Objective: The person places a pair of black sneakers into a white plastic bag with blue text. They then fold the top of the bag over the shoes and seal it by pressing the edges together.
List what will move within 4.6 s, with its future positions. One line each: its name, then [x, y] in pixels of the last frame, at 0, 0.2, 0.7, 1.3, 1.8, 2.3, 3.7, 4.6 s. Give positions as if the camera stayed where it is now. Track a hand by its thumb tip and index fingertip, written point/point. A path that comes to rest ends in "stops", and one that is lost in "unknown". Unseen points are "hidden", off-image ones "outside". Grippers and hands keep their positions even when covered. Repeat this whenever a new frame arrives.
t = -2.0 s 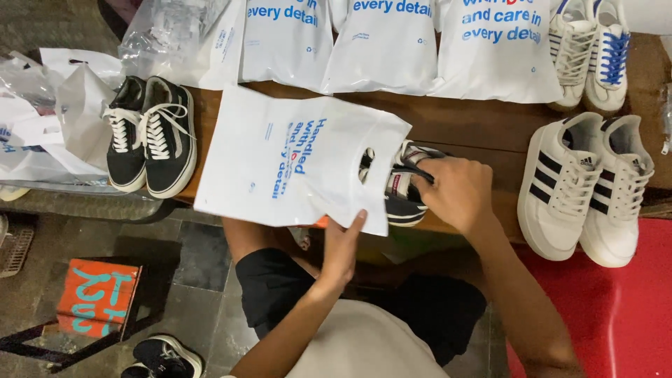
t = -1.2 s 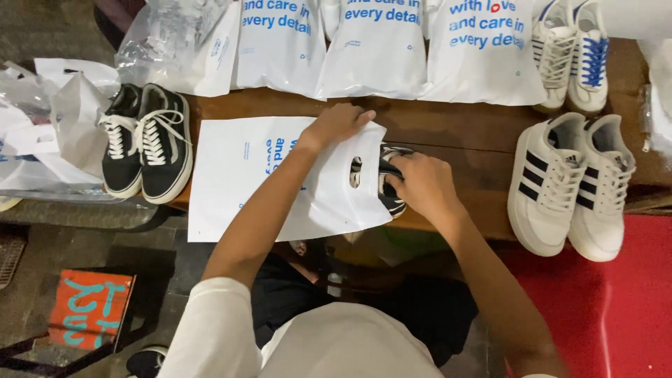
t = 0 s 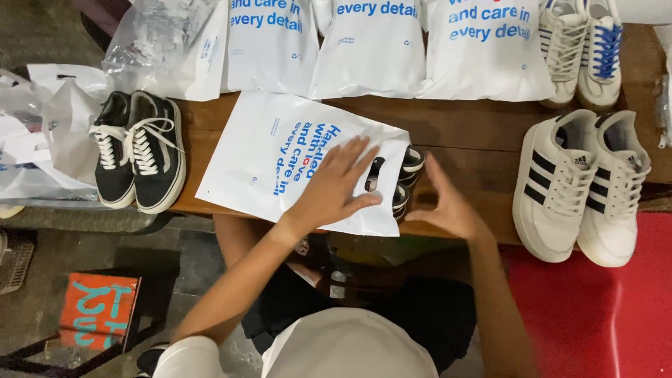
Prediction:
white plastic bag with blue text: [304, 163] [308, 164] [308, 169] [306, 166] [309, 164] [346, 140] [350, 175] [338, 173]
pair of black sneakers with cream soles: [406, 181] hidden hidden hidden [399, 192] [348, 139] hidden [351, 219]
left hand: [383, 204]/[380, 148] [394, 206]/[398, 157] [348, 248]/[350, 248] [356, 230]/[365, 249] [347, 232]/[358, 250] [257, 161]/[263, 188] [355, 242]/[362, 227] [280, 230]/[293, 228]
right hand: [403, 221]/[429, 156] [384, 217]/[410, 165] [416, 175]/[410, 137] [403, 157]/[399, 132] [414, 158]/[401, 141] [435, 141]/[417, 112] [459, 204]/[436, 183] [449, 234]/[411, 190]

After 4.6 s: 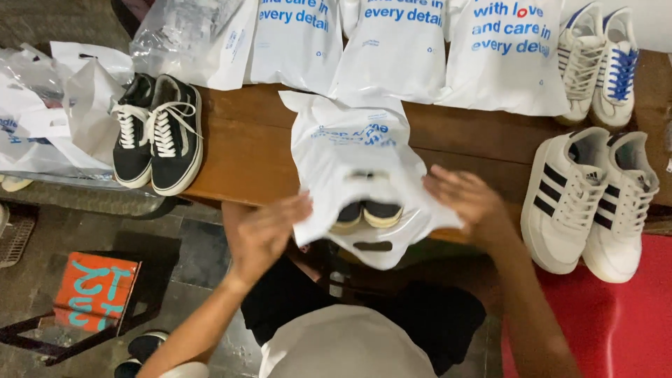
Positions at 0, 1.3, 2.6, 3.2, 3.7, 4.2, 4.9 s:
white plastic bag with blue text: [359, 168] [336, 101] [386, 178] [393, 179] [375, 158] [379, 146] [383, 152]
left hand: [299, 218]/[311, 217] [237, 132]/[252, 108] [430, 222]/[440, 180] [378, 127]/[371, 133] [346, 141]/[331, 153] [311, 75]/[313, 89] [341, 61]/[337, 69]
right hand: [463, 234]/[426, 191] [402, 20]/[396, 43] [477, 229]/[482, 211] [434, 215]/[429, 198] [433, 118]/[428, 118] [450, 69]/[436, 85] [448, 68]/[451, 73]

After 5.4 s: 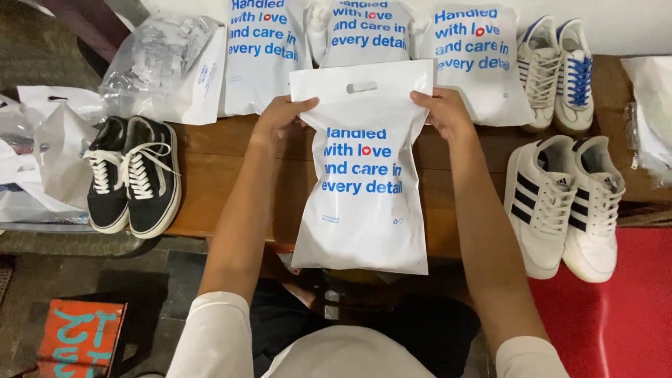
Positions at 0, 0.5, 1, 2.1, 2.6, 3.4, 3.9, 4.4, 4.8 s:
left hand: [322, 99]/[312, 104] [321, 97]/[306, 101] [318, 78]/[304, 85] [408, 98]/[407, 89] [399, 99]/[398, 89] [373, 100]/[368, 89] [367, 102]/[369, 91] [355, 100]/[356, 84] [335, 98]/[338, 84]
right hand: [407, 92]/[416, 93] [406, 93]/[415, 93] [407, 91]/[413, 91] [407, 96]/[409, 86] [405, 97]/[409, 84] [398, 98]/[411, 75] [391, 103]/[385, 86] [372, 101]/[366, 77] [367, 103]/[358, 75]

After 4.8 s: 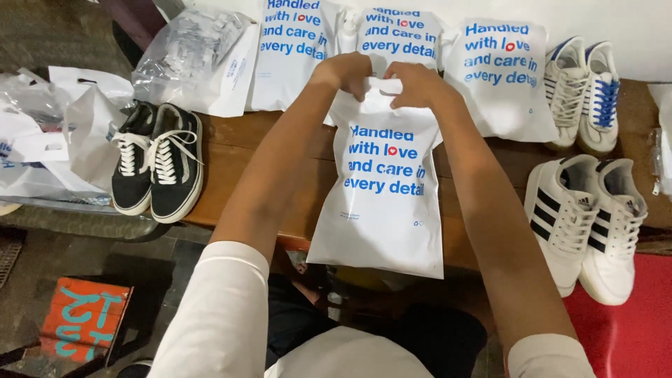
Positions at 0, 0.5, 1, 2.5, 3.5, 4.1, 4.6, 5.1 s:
white plastic bag with blue text: [380, 173] [383, 171] [382, 170] [381, 173] [387, 167] [384, 166] [392, 152] [406, 142]
left hand: [360, 100]/[363, 87] [346, 84]/[332, 79] [337, 90]/[333, 97] [349, 92]/[349, 87] [345, 88]/[336, 96] [343, 81]/[344, 106] [361, 78]/[345, 78] [321, 100]/[332, 108]
right hand: [392, 107]/[385, 79] [389, 102]/[382, 79] [358, 100]/[361, 72] [370, 102]/[365, 76] [458, 113]/[461, 85] [460, 104]/[456, 116] [453, 86]/[458, 86] [521, 99]/[530, 75]

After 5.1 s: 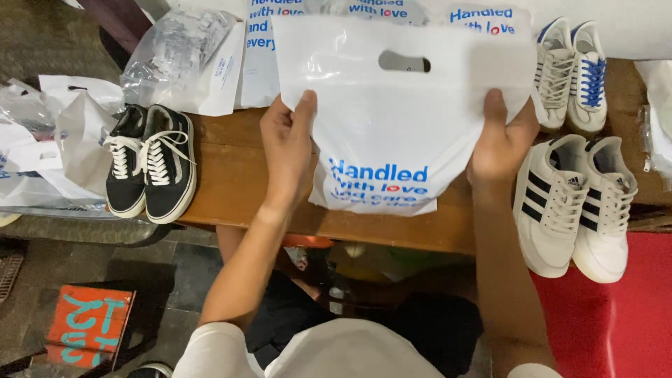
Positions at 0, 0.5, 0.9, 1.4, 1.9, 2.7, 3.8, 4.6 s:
white plastic bag with blue text: [391, 131] [400, 123] [402, 137] [390, 174] [391, 175] [389, 158] [391, 145] [393, 146]
left hand: [304, 94]/[316, 101] [300, 64]/[317, 79] [297, 118]/[302, 153] [306, 139]/[329, 150] [308, 139]/[328, 143] [311, 124]/[327, 120] [313, 107]/[321, 105] [310, 110]/[340, 112]
right hand: [501, 82]/[509, 58] [535, 64]/[566, 30] [516, 116]/[531, 85] [491, 142]/[475, 150] [489, 135]/[470, 141] [478, 117]/[469, 119] [489, 111]/[484, 120] [474, 164]/[465, 112]

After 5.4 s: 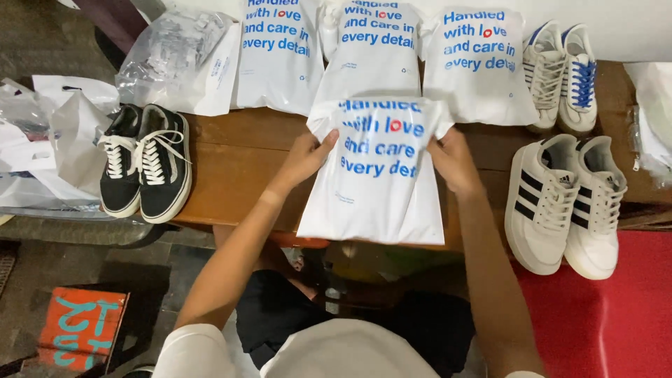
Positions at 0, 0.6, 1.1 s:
white plastic bag with blue text: [376, 168] [362, 187] [359, 188]
left hand: [334, 136]/[333, 144] [315, 149]/[307, 147] [298, 144]/[291, 135]
right hand: [417, 131]/[411, 122] [414, 157]/[419, 154] [423, 158]/[433, 146]

